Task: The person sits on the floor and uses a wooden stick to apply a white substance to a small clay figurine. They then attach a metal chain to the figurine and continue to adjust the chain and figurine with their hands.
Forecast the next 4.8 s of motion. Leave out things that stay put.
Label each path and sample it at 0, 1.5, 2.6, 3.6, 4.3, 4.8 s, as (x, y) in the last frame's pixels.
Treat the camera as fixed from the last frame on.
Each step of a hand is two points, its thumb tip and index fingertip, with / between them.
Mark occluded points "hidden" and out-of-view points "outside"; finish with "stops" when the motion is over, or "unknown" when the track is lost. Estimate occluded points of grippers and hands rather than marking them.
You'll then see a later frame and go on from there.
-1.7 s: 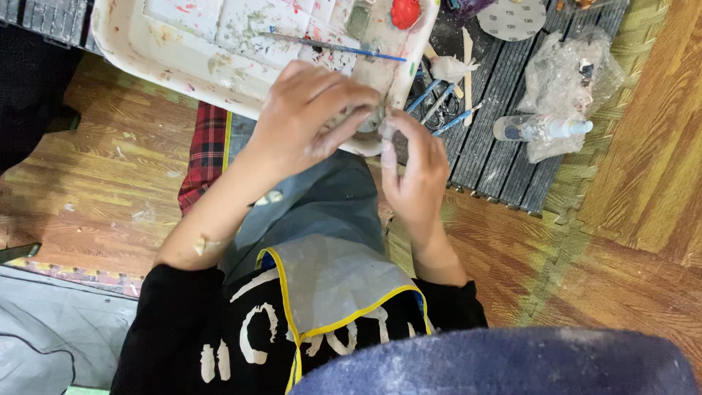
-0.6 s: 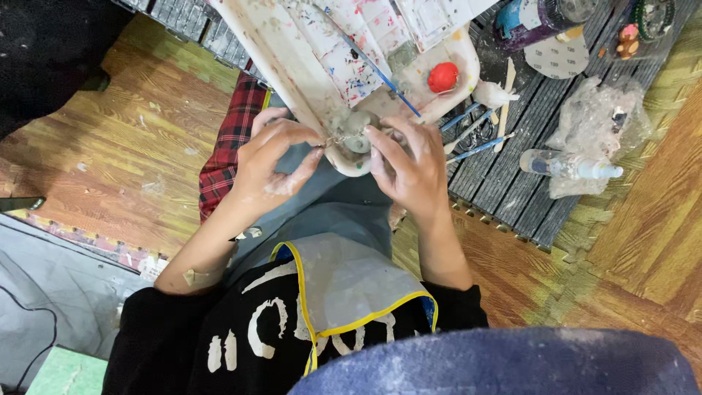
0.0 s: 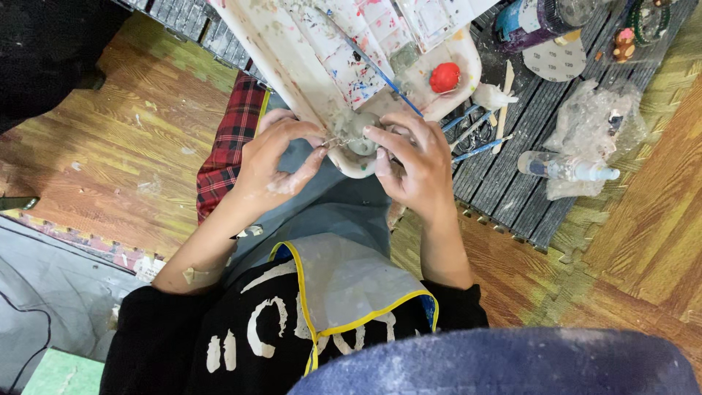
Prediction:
small metal chain: (339, 140) (345, 147) (345, 145) (344, 145) (329, 131) (328, 132)
left hand: (321, 150)/(315, 135) (328, 158)/(325, 144) (324, 153)/(320, 140) (323, 154)/(320, 143) (310, 132)/(303, 116) (311, 136)/(301, 123)
right hand: (381, 150)/(371, 131) (383, 152)/(387, 136) (369, 161)/(389, 144) (375, 160)/(392, 137) (374, 169)/(376, 154) (377, 166)/(387, 161)

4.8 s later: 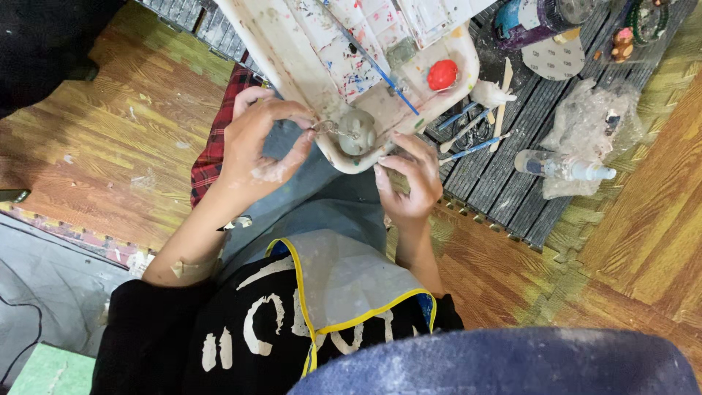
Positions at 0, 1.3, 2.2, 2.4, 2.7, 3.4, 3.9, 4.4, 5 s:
small metal chain: (328, 128) (333, 129) (355, 133) (371, 139) (372, 141) (370, 138) stops
left hand: (311, 133)/(301, 119) (317, 137)/(313, 115) (341, 140)/(342, 116) (358, 140)/(366, 124) (332, 124)/(341, 115) (334, 144)/(336, 133) (326, 148)/(315, 142) (333, 162)/(310, 164) (323, 170)/(304, 149)
right hand: (376, 164)/(386, 159) (367, 161)/(375, 143) (360, 153)/(375, 127) (371, 146)/(383, 122) (383, 141)/(392, 135) stops

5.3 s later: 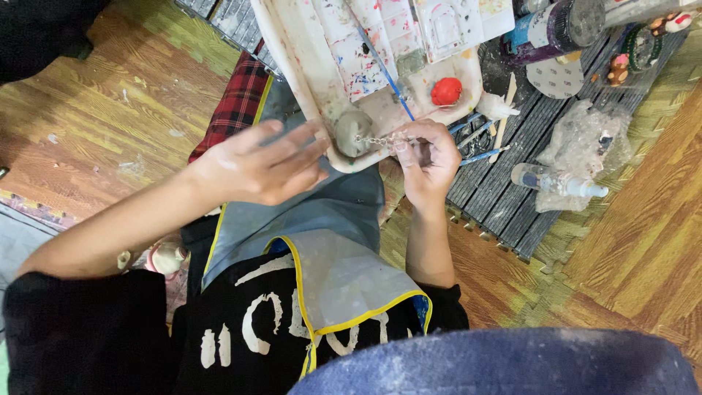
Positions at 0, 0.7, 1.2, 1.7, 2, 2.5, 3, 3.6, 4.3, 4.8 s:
left hand: (324, 169)/(304, 159) (345, 176)/(357, 144) (347, 176)/(352, 143) (333, 168)/(330, 166) (331, 168)/(339, 159) (334, 172)/(338, 162) (310, 155)/(298, 151) (345, 173)/(329, 163) (336, 178)/(328, 151) (324, 160)/(349, 150)

